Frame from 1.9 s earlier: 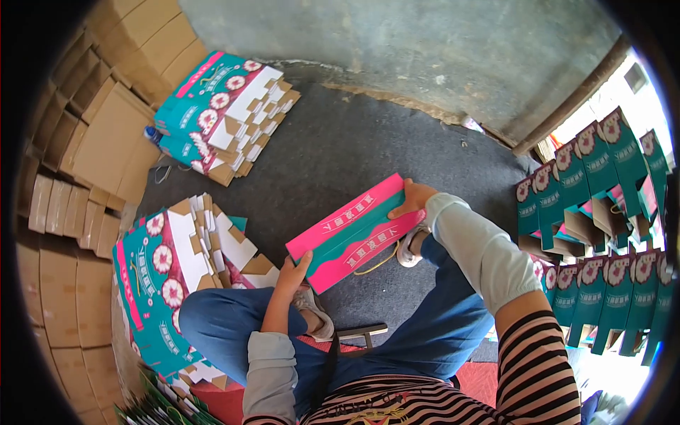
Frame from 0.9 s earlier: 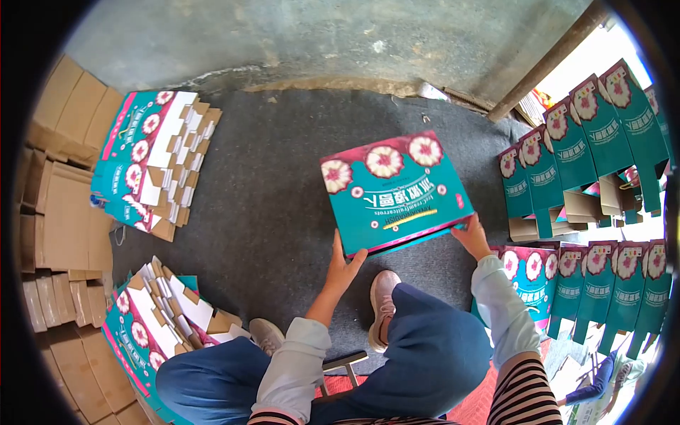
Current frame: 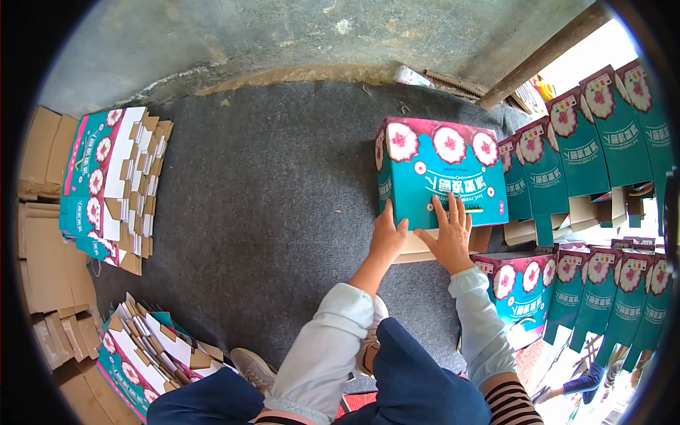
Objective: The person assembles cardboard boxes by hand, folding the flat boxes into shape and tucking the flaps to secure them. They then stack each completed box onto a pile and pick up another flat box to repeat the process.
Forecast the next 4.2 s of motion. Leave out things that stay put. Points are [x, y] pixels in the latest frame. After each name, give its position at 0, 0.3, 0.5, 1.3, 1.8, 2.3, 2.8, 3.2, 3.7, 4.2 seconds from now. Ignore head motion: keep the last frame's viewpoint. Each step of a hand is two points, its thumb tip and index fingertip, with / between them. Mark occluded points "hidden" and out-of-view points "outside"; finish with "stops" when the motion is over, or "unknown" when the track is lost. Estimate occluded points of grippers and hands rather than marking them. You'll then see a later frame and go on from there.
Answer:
teal and pink cardboard box: [441, 178] [451, 172] [447, 176] [458, 246] stops
teal and pink cardboard box: [125, 367] [125, 367] [125, 367] [125, 367] [125, 367] [151, 391] [133, 416] outside [118, 354] [200, 328]
left hand: [406, 220]/[390, 201] [349, 295]/[340, 273] [307, 356]/[298, 335] outside [198, 412]/[179, 416] [193, 408]/[175, 407] outside unknown
right hand: [417, 233]/[437, 198] [443, 221]/[455, 188] [414, 198]/[435, 163] [351, 272]/[338, 243] unknown

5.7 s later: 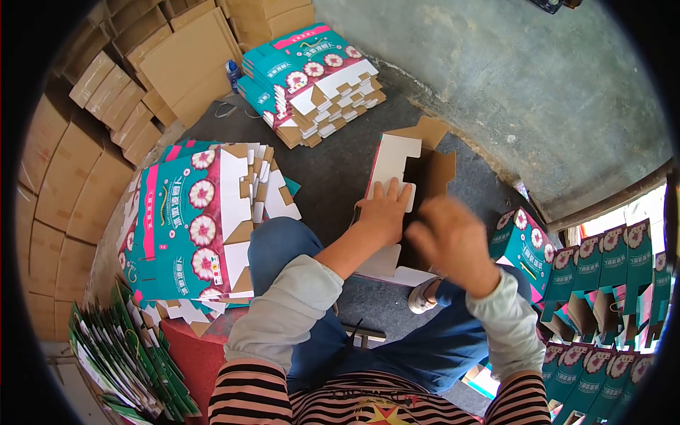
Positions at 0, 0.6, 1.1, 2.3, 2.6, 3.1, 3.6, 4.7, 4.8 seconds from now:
teal and pink cardboard box: [409, 202] [422, 205] [424, 201] [416, 202] [417, 200] [411, 199] [411, 202] [409, 148] [414, 165]
left hand: [390, 227]/[407, 186] [400, 227]/[400, 208] [409, 258]/[407, 240] [381, 246]/[386, 228] [389, 225]/[370, 197] [394, 242]/[384, 216] [395, 244]/[386, 221] [329, 208]/[333, 191] [316, 200]/[326, 196]
right hand: [413, 229]/[426, 206] [418, 257]/[426, 238] [415, 252]/[423, 228] [470, 189]/[462, 199] [458, 199]/[463, 175] [435, 226]/[428, 198] [434, 227]/[427, 203] [500, 166]/[475, 181] [494, 171]/[473, 183]

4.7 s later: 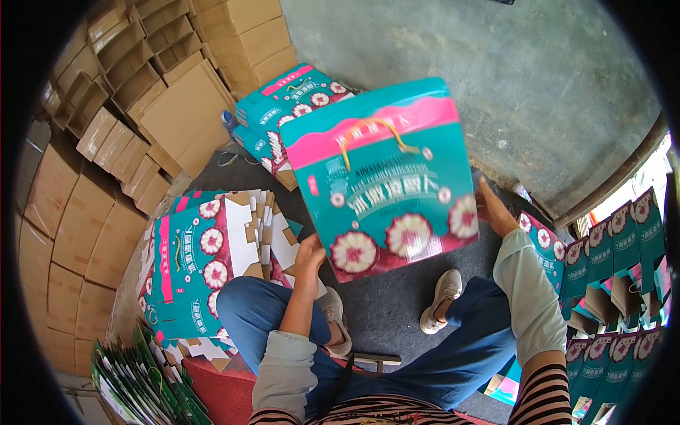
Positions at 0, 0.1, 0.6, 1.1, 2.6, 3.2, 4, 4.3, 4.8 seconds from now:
teal and pink cardboard box: [382, 181] [391, 195] [400, 241] [400, 257] [402, 257] [396, 261] [396, 258] [399, 258] [408, 257]
left hand: [320, 246]/[324, 229] [308, 240]/[320, 234] [327, 263]/[333, 258] [359, 267]/[350, 252] [362, 282]/[360, 265] [359, 287]/[367, 265] [368, 284]/[364, 255] [365, 273]/[359, 251] [366, 269]/[354, 270]
right hand: [483, 177]/[463, 197] [477, 184]/[460, 199] [459, 216]/[449, 217] [439, 238]/[442, 231] [439, 248]/[433, 224] [444, 244]/[451, 242] [435, 269]/[446, 255] [434, 259]/[442, 246] [439, 245]/[456, 229]

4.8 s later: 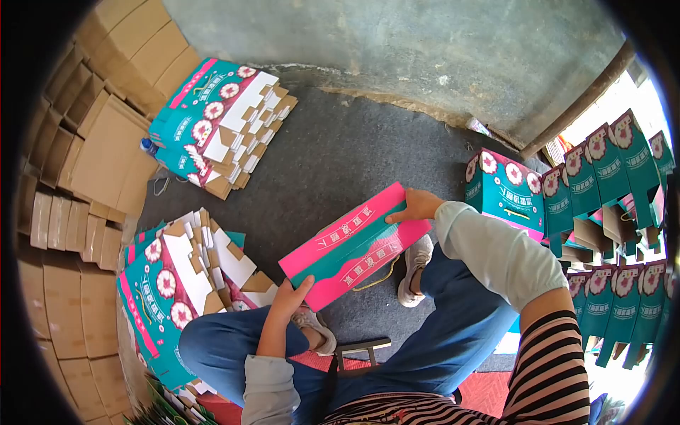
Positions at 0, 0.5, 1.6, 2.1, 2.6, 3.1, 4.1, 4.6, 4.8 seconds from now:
teal and pink cardboard box: [356, 246] [494, 156] [521, 181] [494, 183] stops
left hand: [312, 275]/[303, 274] [452, 200]/[438, 167] [406, 294]/[399, 264] [232, 326]/[249, 307] [312, 329]/[306, 317] [335, 360]/[309, 326] [329, 340]/[318, 324] [256, 357]/[274, 346] [230, 348]/[260, 331]
right hand: [389, 221]/[407, 193] [533, 209]/[550, 197] [512, 210]/[527, 191] [411, 222]/[397, 190] [395, 256]/[379, 237] [376, 269]/[362, 248] [377, 253]/[361, 237] [361, 277]/[347, 255] [368, 269]/[356, 246]

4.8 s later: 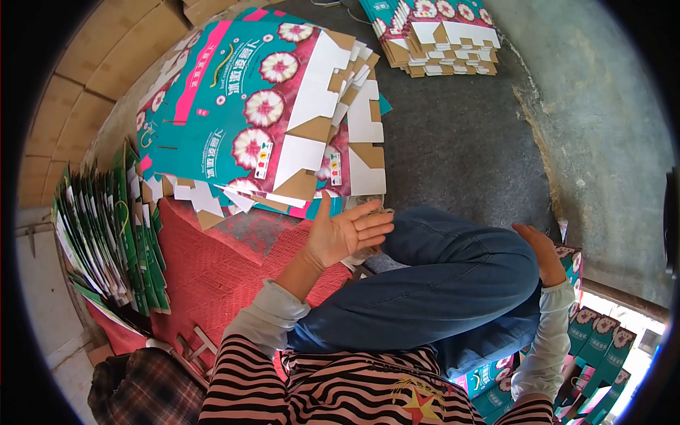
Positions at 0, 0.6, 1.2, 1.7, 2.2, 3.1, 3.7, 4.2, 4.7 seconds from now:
teal and pink cardboard box: [244, 106] [244, 106] [244, 106] [242, 102] [234, 69] [502, 231] [502, 199] [509, 207] [489, 196]
left hand: [324, 190]/[381, 204] [392, 231]/[389, 225] [356, 204]/[344, 179] [309, 162]/[298, 134] [236, 88]/[228, 91] [614, 168]/[583, 146] unknown
right hand: [513, 246]/[516, 224] [512, 246]/[513, 221] [513, 243]/[513, 218] [520, 245]/[523, 225] [523, 245]/[527, 226] [539, 296]/[542, 278] [533, 226]/[526, 227] [535, 230]/[532, 227] [531, 224]/[523, 218]

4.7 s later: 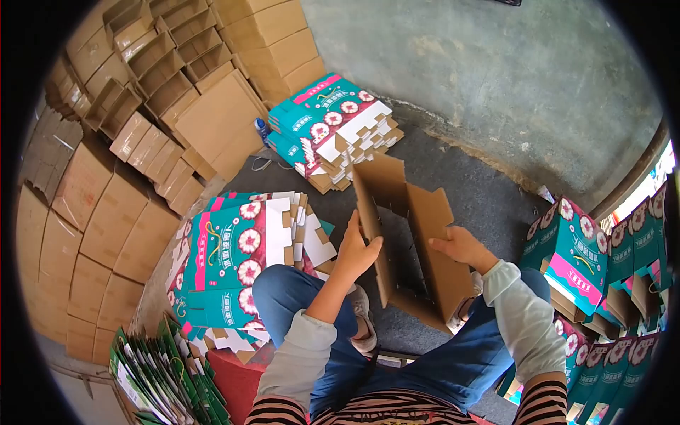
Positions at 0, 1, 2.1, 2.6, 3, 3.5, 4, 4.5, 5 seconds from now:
teal and pink cardboard box: [410, 242] [405, 226] [414, 226] [422, 233] [429, 238] [421, 228] stops
left hand: [380, 239]/[352, 212] [400, 249]/[401, 213] [422, 283]/[401, 250] [426, 289]/[413, 257] [449, 305]/[439, 276] [404, 279]/[402, 261] [414, 267]/[403, 243] [416, 269]/[404, 250] [406, 262]/[391, 242]
right hand: [431, 240]/[433, 239] [429, 205]/[436, 198] [429, 186]/[438, 173] [430, 204]/[438, 188] [443, 208]/[453, 190] [480, 208]/[486, 222] [450, 245]/[437, 215] [449, 247]/[439, 228] [450, 236]/[448, 216]

